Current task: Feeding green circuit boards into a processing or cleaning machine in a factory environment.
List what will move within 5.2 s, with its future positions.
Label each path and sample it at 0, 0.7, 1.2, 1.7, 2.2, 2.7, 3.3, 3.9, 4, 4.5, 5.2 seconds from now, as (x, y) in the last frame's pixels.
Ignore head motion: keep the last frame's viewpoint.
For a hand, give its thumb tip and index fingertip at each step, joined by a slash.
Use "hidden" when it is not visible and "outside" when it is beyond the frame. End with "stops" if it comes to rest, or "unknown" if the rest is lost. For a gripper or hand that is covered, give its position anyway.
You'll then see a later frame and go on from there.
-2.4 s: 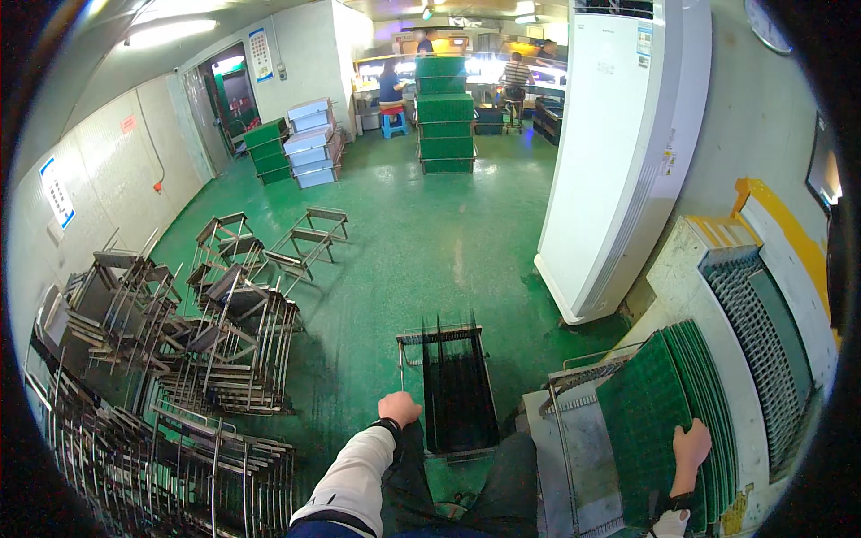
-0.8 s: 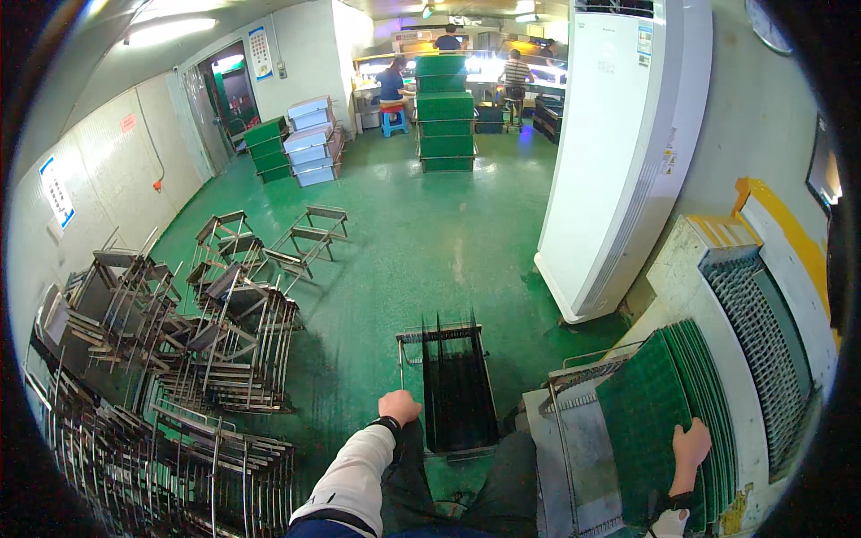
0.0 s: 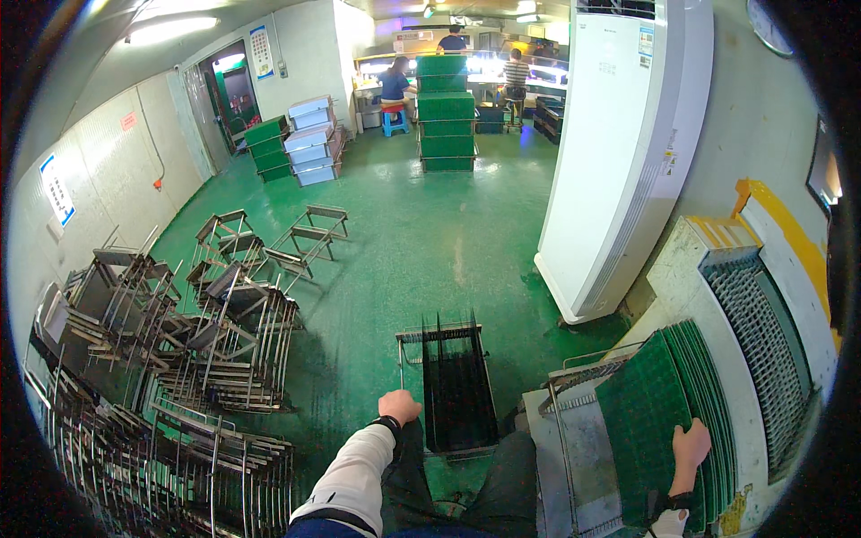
green circuit board: (648, 428) (648, 429) (649, 429) (646, 429) (739, 425) (796, 340) (791, 356) (795, 336) stops
right hand: (681, 430)/(694, 428) (681, 430)/(694, 428) (681, 431)/(694, 427) (682, 431)/(696, 427) (726, 416)/(741, 409) (801, 394)/(802, 384) (762, 385)/(760, 386) (764, 362)/(759, 363) (758, 366)/(764, 364) (750, 368)/(762, 364) (697, 416)/(699, 412)

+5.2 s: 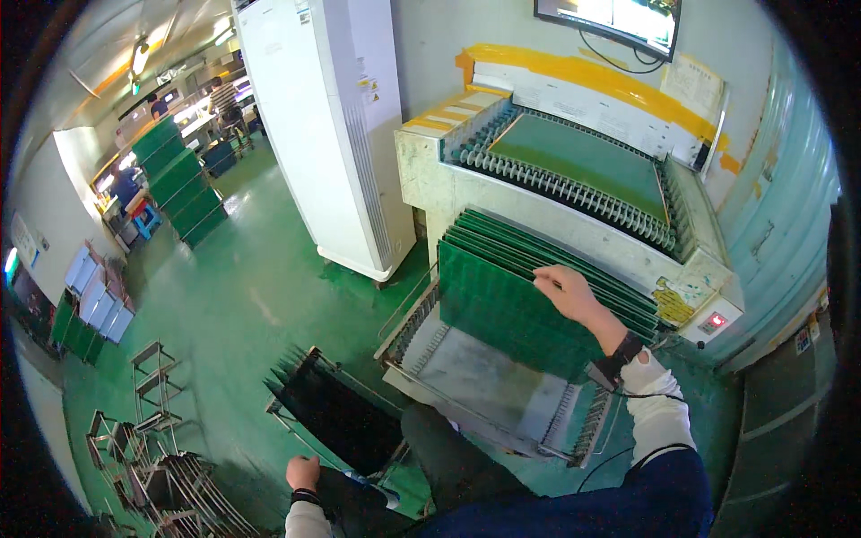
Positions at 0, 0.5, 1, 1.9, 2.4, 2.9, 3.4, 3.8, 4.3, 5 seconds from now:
green circuit board: (517, 312) (513, 312) (515, 309) (514, 307) (513, 308) (513, 309) (513, 307) (512, 312) (541, 280) (560, 180)
right hand: (538, 284)/(539, 277) (534, 302)/(541, 290) (537, 305)/(547, 295) (536, 303)/(547, 294) (535, 303)/(547, 294) (535, 302)/(548, 295) (536, 299)/(548, 291) (533, 304)/(545, 295) (575, 254)/(585, 236) (605, 233)/(603, 231)

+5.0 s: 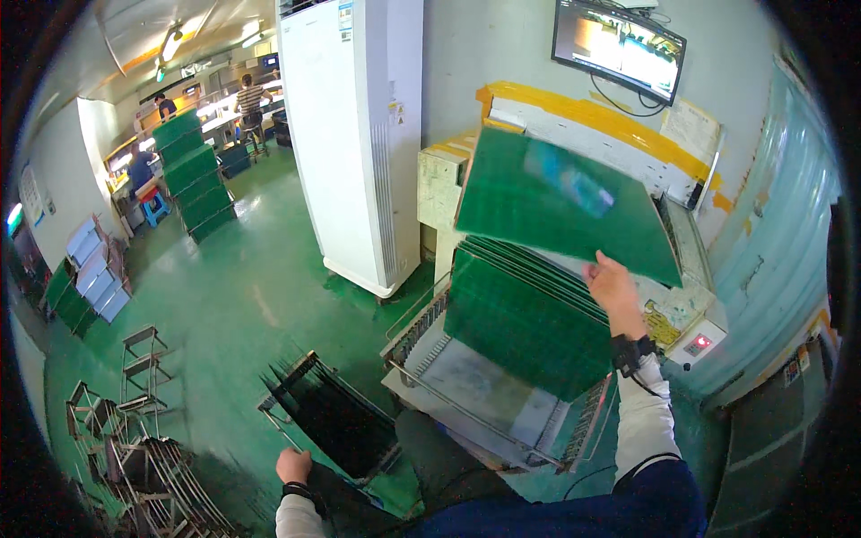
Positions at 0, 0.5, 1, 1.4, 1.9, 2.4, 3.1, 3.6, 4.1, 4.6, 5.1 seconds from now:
green circuit board: (562, 204) (573, 214) (586, 203) (586, 199) (582, 198) (573, 186) stops
right hand: (599, 255)/(597, 253) (574, 261)/(572, 263) (577, 247)/(572, 252) (579, 244)/(574, 247) (579, 241)/(574, 246) (578, 243)/(567, 250) (535, 313)/(536, 299) (535, 316)/(536, 297) (532, 299)/(537, 293) (535, 315)/(547, 310) (533, 316)/(544, 308)

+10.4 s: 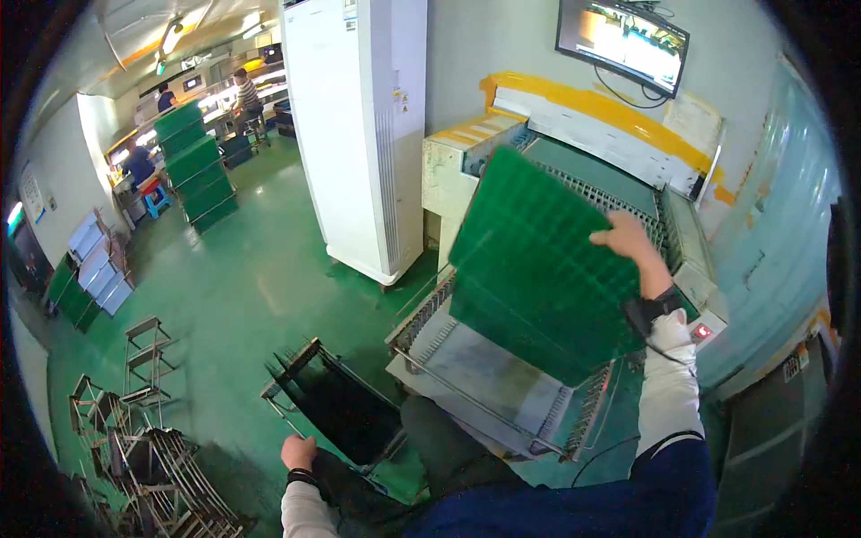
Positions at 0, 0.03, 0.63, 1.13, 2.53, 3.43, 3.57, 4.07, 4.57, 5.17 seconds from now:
green circuit board: (549, 256) (551, 243) (567, 196) (578, 218) (580, 208) (581, 203) (583, 203) (585, 196) stops
right hand: (596, 237)/(601, 227) (603, 229)/(607, 222) (602, 240)/(600, 241) (587, 244)/(585, 248) (585, 237)/(583, 243) (585, 233)/(582, 238) (586, 233)/(582, 238) (576, 241)/(569, 247) (543, 283)/(546, 272) (538, 298)/(549, 290)

